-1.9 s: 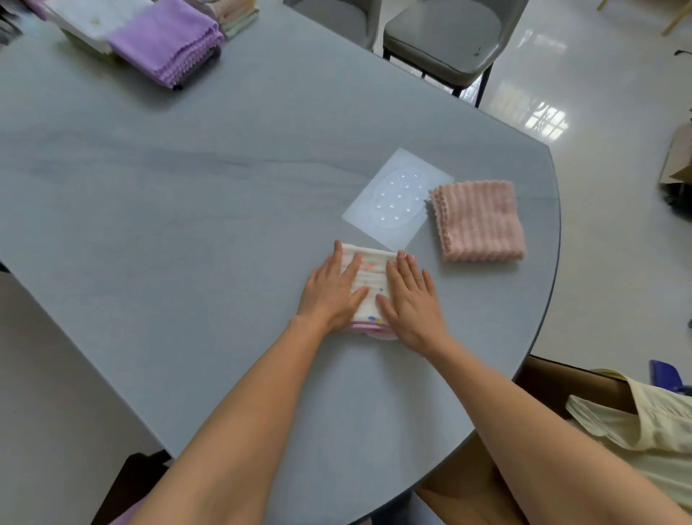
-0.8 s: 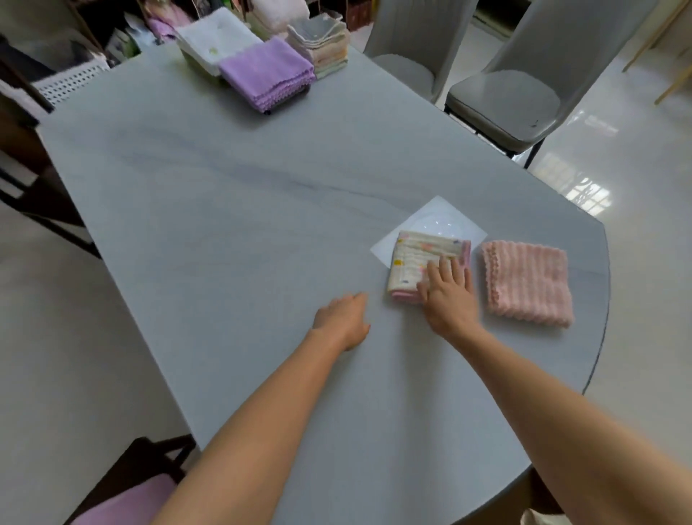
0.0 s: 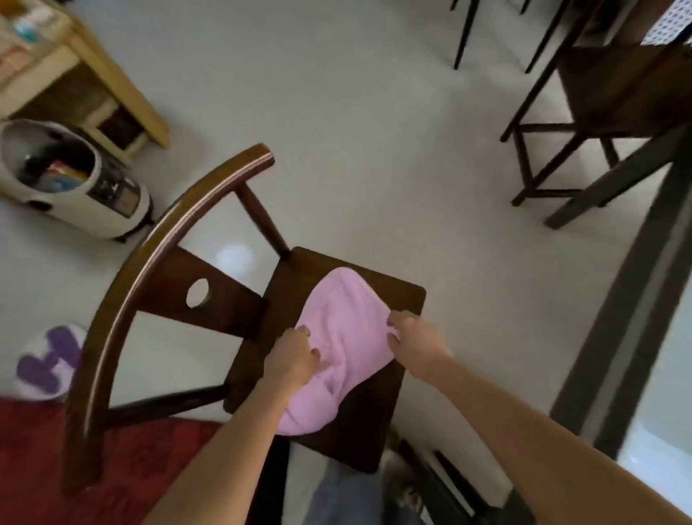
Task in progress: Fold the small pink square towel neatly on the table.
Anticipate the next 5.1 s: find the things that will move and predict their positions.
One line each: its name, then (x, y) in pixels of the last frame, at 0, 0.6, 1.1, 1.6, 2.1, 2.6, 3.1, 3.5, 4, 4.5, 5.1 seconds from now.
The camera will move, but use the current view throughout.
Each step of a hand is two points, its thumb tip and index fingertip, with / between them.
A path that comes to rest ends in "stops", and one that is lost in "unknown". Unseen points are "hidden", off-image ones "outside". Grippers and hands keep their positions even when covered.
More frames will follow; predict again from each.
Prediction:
pink gauze towel: (341, 341) (312, 368) (324, 366) (647, 363) outside outside outside outside outside outside outside
left hand: (316, 344)/(308, 329) (288, 388)/(287, 390) (319, 321)/(322, 342) (612, 308)/(606, 303) outside outside outside outside outside outside outside
right hand: (390, 326)/(388, 320) (312, 349)/(298, 327) (331, 346)/(307, 330) outside outside outside unknown

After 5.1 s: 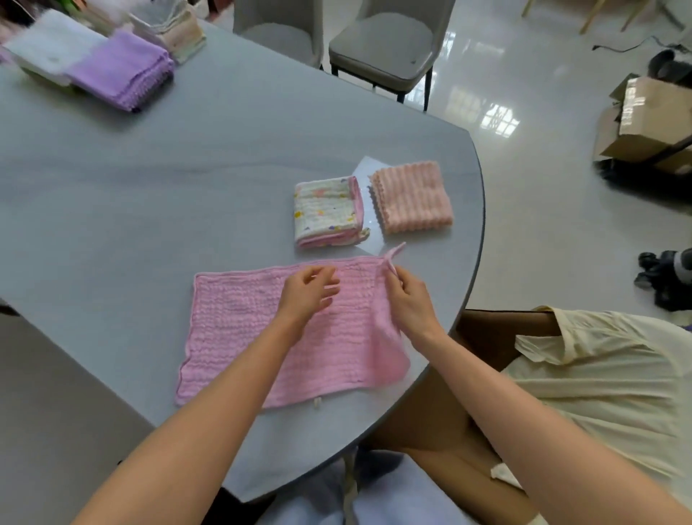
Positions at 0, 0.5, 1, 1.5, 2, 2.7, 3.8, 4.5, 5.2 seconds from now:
pink gauze towel: (297, 333) (249, 350) (253, 352) (237, 346) (234, 353) (200, 343) (224, 400) (225, 359) (222, 358)
left hand: (336, 267)/(336, 272) (210, 324)/(219, 310) (181, 335)/(174, 309) (154, 388)/(161, 383) (150, 376)/(138, 381) (116, 361)/(116, 361) (142, 358)/(140, 361) (187, 339)/(177, 314) (201, 390)/(176, 362)
right hand: (386, 265)/(375, 284) (236, 318)/(217, 316) (208, 302)/(203, 301) (172, 285)/(177, 282) (174, 290)/(166, 299) (161, 257)/(161, 265) (243, 290)/(233, 298) (208, 332)/(195, 307) (233, 376)/(226, 339)

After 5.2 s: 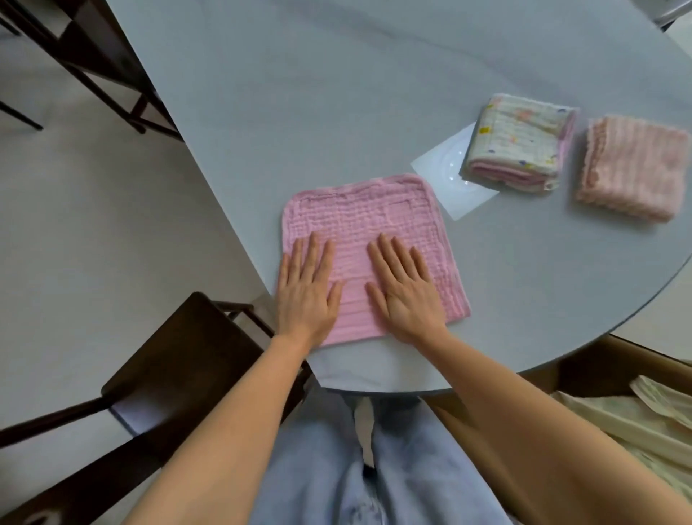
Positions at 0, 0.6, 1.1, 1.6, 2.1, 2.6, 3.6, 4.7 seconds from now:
pink gauze towel: (365, 260) (371, 267) (370, 261) (378, 294) (374, 267) (376, 276) (389, 246) (385, 246)
left hand: (338, 278)/(324, 241) (359, 356)/(361, 308) (358, 327)/(364, 285) (348, 305)/(320, 304) (331, 221)/(320, 230) (339, 250)/(335, 245) (358, 271)/(361, 267) (384, 261)/(388, 227)
right hand: (371, 282)/(377, 244) (418, 343)/(403, 304) (414, 310)/(389, 282) (418, 290)/(427, 292) (426, 225)/(423, 228) (418, 239)/(415, 236) (428, 281)/(430, 280) (437, 296)/(409, 276)

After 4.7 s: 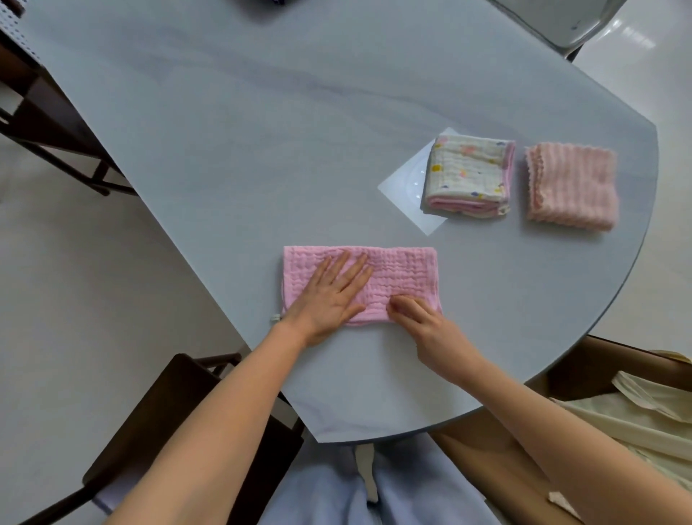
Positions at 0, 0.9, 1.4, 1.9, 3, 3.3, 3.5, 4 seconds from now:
pink gauze towel: (365, 284) (375, 291) (366, 285) (368, 286) (392, 277) (407, 275) (409, 278) (405, 289)
left hand: (367, 298)/(366, 264) (379, 308)/(370, 267) (319, 264)/(291, 274) (300, 257)/(298, 287) (381, 247)/(365, 237) (446, 285)/(431, 251) (447, 287)/(427, 258) (397, 266)/(386, 259)
right hand: (421, 326)/(392, 309) (382, 281)/(383, 254) (369, 288)/(373, 256) (369, 290)/(375, 256) (433, 240)/(417, 242) (435, 253)/(435, 267) (434, 266)/(445, 274) (431, 264)/(431, 273)

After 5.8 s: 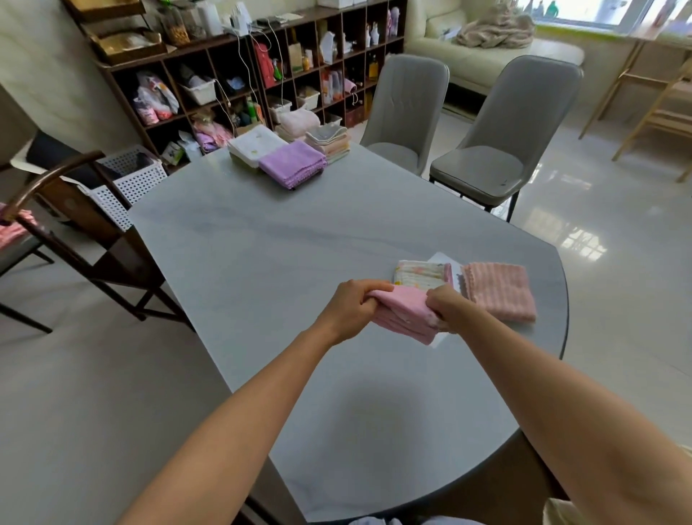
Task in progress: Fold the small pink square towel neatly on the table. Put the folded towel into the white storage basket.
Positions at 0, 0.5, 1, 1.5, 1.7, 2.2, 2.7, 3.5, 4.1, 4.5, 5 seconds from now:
patterned white towel: (423, 276) (423, 276) (423, 276) (423, 276) (423, 276) (423, 276) (423, 276) (409, 301) (422, 292) (420, 306) (427, 329)
pink gauze towel: (405, 311) (411, 322) (376, 274) (408, 300) (426, 282) (425, 284) (421, 283) (416, 286) (436, 286) (420, 291) (424, 300)
peach striped towel: (500, 290) (500, 290) (500, 290) (500, 290) (500, 290) (500, 290) (500, 290) (500, 290) (497, 296) (496, 305) (496, 245)
left hand: (367, 299)/(389, 287) (385, 333)/(393, 333) (367, 283)/(384, 277) (394, 279)/(393, 290) (410, 259)/(403, 271) (407, 266)/(400, 278) (406, 261)/(397, 267) (421, 268)/(401, 288) (437, 280)/(430, 274) (420, 283)/(413, 281) (418, 284)/(414, 293)
right hand: (426, 303)/(425, 298) (435, 274)/(436, 280) (406, 251)/(399, 254) (422, 279)/(418, 283) (447, 257)/(446, 266) (442, 257)/(444, 264) (440, 258)/(442, 251) (423, 271)/(430, 254) (480, 291)/(478, 264) (477, 293)/(489, 290) (513, 236)/(498, 238)

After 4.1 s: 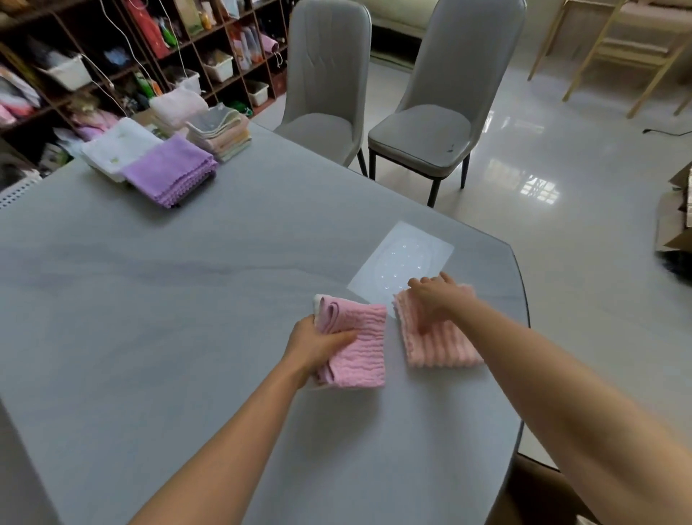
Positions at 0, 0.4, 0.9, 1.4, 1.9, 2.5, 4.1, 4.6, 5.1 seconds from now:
patterned white towel: (322, 379) (322, 402) outside outside hidden hidden outside outside outside
pink gauze towel: (353, 342) (333, 352) (333, 379) outside outside hidden outside outside outside
peach striped towel: (438, 329) (437, 345) (413, 305) (466, 501) outside hidden outside outside outside
left hand: (353, 335)/(344, 324) (331, 343)/(324, 337) (317, 363)/(322, 363) (383, 506)/(421, 498) outside unknown
right hand: (417, 325)/(412, 284) (411, 333)/(428, 319) (436, 294)/(420, 285) outside/(513, 508) outside unknown

